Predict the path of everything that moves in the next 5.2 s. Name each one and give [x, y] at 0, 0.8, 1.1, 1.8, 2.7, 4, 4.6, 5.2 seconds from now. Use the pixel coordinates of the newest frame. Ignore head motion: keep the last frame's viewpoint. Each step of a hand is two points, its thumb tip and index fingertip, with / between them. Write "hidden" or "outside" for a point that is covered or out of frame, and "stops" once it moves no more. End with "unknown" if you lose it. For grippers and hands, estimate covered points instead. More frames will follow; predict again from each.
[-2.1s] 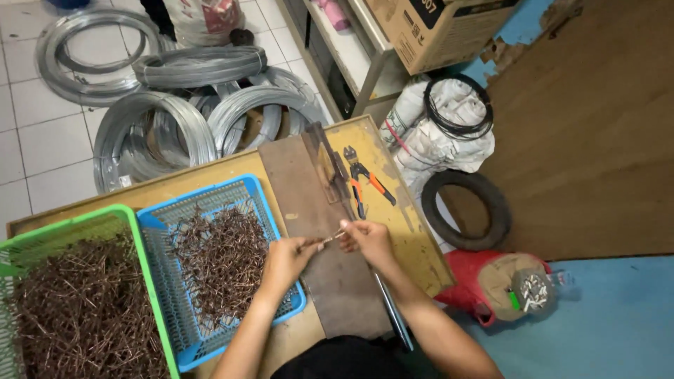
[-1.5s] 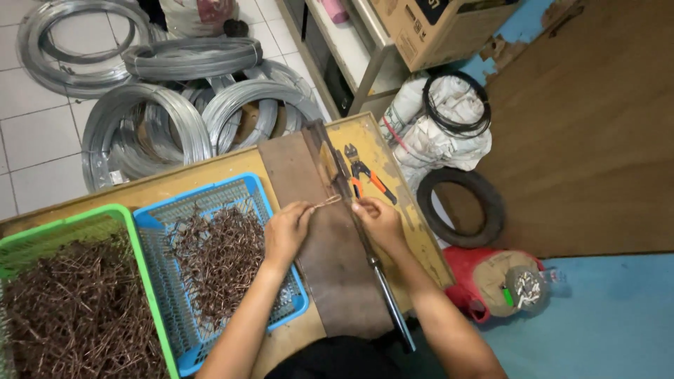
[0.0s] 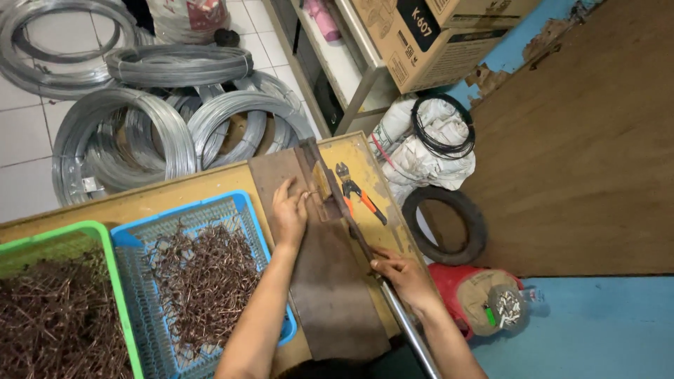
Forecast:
long metal press lever with chrome handle: [371, 258] [362, 264] [360, 268] [361, 264] [356, 255] stops
left hand: [304, 193]/[305, 193] [314, 186]/[314, 185] [314, 188]/[315, 187] [319, 189]/[318, 186] [317, 189]/[320, 184] [316, 187]/[319, 186] [320, 187]/[317, 185] [319, 191]/[315, 187]
right hand: [373, 263]/[366, 260] [364, 269]/[358, 276] [362, 271]/[356, 280] [365, 247]/[348, 295] [356, 253]/[359, 294] [358, 255]/[362, 289] [356, 254]/[359, 293] [356, 254]/[360, 295]

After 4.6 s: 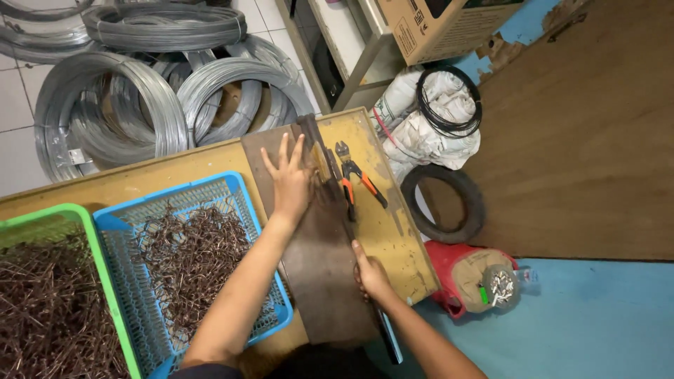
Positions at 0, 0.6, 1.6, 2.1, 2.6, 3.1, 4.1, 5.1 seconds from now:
long metal press lever with chrome handle: [355, 242] [356, 244] [375, 232] [369, 243] [366, 250] [354, 261] [333, 277] [333, 277]
small copper wire piece: hidden hidden [319, 180] [323, 184] [317, 209] [310, 241] hidden hidden
left hand: [318, 171]/[315, 169] [317, 176]/[312, 171] [316, 183]/[315, 178] [321, 190]/[320, 187] [311, 213]/[312, 210] [304, 248]/[306, 241] [238, 313]/[232, 301] [245, 309]/[244, 307]
right hand: [354, 242]/[356, 281] [355, 243]/[357, 283] [377, 228]/[376, 242] [369, 238]/[371, 249] [367, 247]/[370, 258] [355, 252]/[361, 244] [252, 256]/[237, 252] [120, 338]/[120, 329]

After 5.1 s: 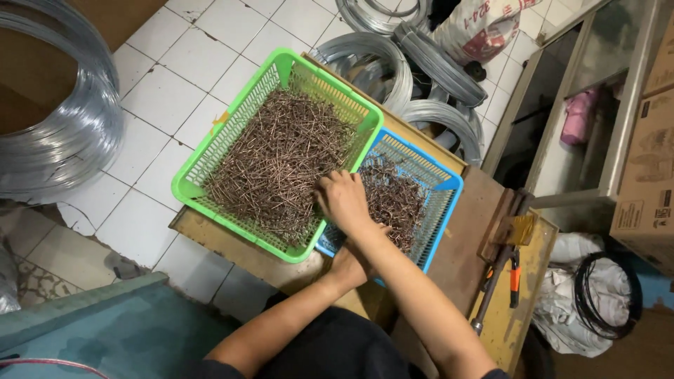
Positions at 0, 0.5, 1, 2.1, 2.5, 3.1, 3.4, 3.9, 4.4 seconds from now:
long metal press lever with chrome handle: [485, 301] [485, 301] [485, 301] [482, 312] [518, 317] [520, 319] [522, 319] [494, 313] [496, 314]
small copper wire piece: hidden [328, 181] [350, 197] [487, 229] [488, 229] [486, 237] [496, 233] stops
left hand: [379, 260]/[379, 258] [320, 219]/[317, 205] [341, 206]/[343, 196] [475, 227]/[475, 225] [480, 224]/[478, 221] [479, 235]/[477, 234] [492, 230]/[491, 230] [498, 229]/[498, 228] [497, 232]/[499, 229]
right hand: [320, 197]/[323, 193] [332, 181]/[332, 177] [363, 194]/[359, 197] [472, 310]/[466, 315] [513, 324]/[501, 320] [514, 323]/[505, 323] [515, 324]/[502, 322] [487, 320]/[479, 322] [507, 311]/[467, 320]

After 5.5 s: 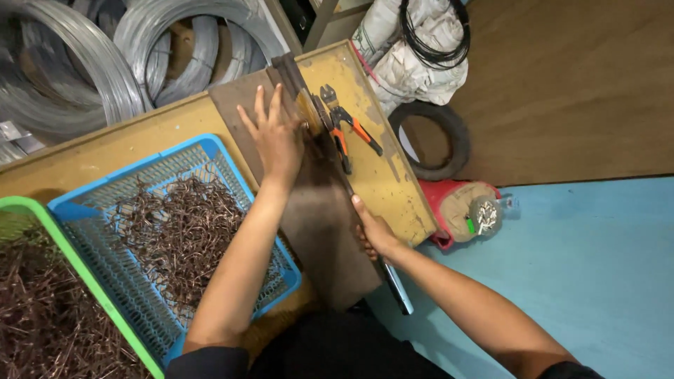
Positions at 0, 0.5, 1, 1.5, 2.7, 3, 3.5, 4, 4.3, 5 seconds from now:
long metal press lever with chrome handle: [355, 205] [354, 201] [353, 198] [354, 199] [353, 201] [360, 206] [377, 191] [372, 198] [371, 201] [356, 202]
small copper wire piece: hidden hidden hidden hidden hidden [301, 134] [306, 135] [306, 145] [316, 150] [292, 200]
left hand: [303, 125]/[304, 122] [304, 123]/[303, 121] [304, 122]/[303, 121] [308, 126]/[304, 124] [307, 134]/[301, 132] [303, 129]/[303, 138] [302, 140]/[303, 133] [307, 148]/[307, 143] [309, 154]/[308, 149] [287, 206]/[283, 200]
right hand: [354, 197]/[359, 235] [355, 200]/[359, 229] [355, 197]/[365, 233] [354, 199]/[358, 236] [350, 205]/[359, 215] [366, 207]/[371, 221] [382, 193]/[379, 205] [377, 198]/[377, 211] [374, 199]/[374, 212] [356, 203]/[357, 207]

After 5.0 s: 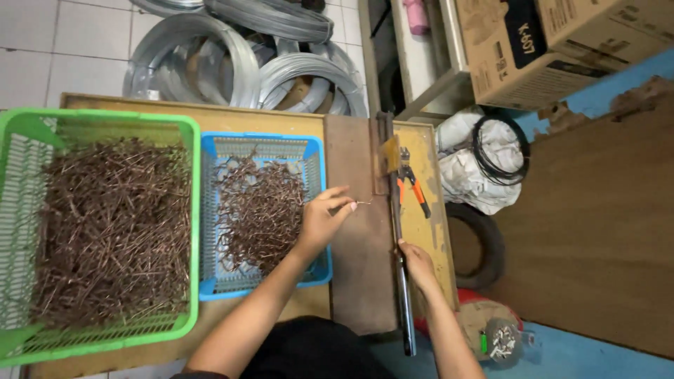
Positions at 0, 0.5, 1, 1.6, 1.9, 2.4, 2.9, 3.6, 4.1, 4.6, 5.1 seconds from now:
long metal press lever with chrome handle: [398, 240] [392, 237] [392, 237] [392, 237] [392, 237] [392, 237] [392, 237] [392, 237] [403, 243] [407, 243] [434, 229]
small copper wire piece: [360, 203] [310, 251] hidden hidden hidden hidden hidden hidden hidden hidden hidden
small copper wire piece: hidden hidden hidden hidden hidden hidden [167, 193] [301, 196] [375, 179] [364, 170] [368, 167]
left hand: [354, 206]/[353, 200] [302, 251]/[304, 246] [263, 263]/[265, 255] [125, 268]/[109, 259] [118, 269]/[111, 262] [112, 271]/[99, 264] [118, 263]/[98, 253] [287, 206]/[291, 200] [360, 181]/[361, 177] [356, 168]/[359, 167] [355, 167]/[355, 167]
right hand: [398, 241]/[395, 248] [317, 255]/[318, 240] [297, 247]/[308, 242] [128, 236]/[113, 233] [121, 236]/[96, 227] [126, 200]/[124, 194] [161, 185]/[163, 180] [315, 195]/[313, 193] [390, 231]/[399, 232] [399, 242]/[399, 248] [429, 232]/[425, 235]

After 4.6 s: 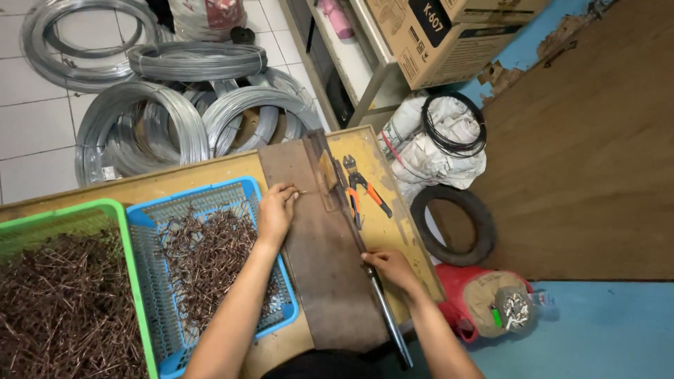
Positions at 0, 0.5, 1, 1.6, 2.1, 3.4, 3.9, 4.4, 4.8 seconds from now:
long metal press lever with chrome handle: [364, 255] [374, 239] [371, 241] [371, 245] [365, 250] [362, 255] [356, 237] [351, 235] [350, 234]
small copper wire piece: [306, 193] [313, 187] [316, 188] [323, 183] [323, 182] hidden hidden hidden hidden
left hand: [297, 193]/[300, 192] [299, 191]/[300, 191] [302, 192]/[306, 192] [318, 184]/[317, 180] [319, 183]/[319, 179] [325, 182]/[323, 181] [322, 181]/[321, 178] [322, 180]/[323, 183] [323, 180]/[327, 175]
right hand: [359, 254]/[364, 259] [375, 241]/[374, 243] [372, 245]/[372, 247] [368, 248]/[368, 250] [365, 253]/[361, 261] [362, 232]/[362, 272] [359, 234]/[360, 273] stops

